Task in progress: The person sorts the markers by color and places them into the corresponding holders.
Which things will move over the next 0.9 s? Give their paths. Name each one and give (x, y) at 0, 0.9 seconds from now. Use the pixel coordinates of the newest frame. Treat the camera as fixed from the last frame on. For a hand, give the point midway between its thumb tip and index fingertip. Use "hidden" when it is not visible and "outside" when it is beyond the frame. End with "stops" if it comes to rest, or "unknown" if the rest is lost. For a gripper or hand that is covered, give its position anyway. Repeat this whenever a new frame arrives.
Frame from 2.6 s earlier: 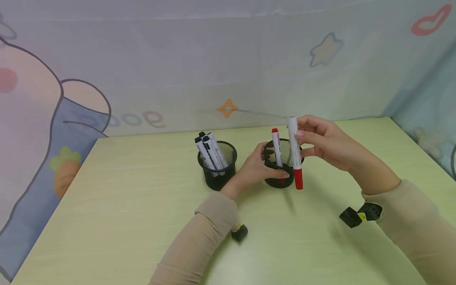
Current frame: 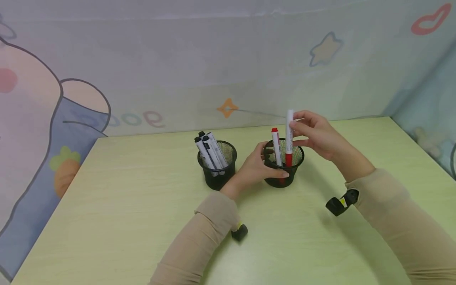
right hand: (283, 124) (276, 132)

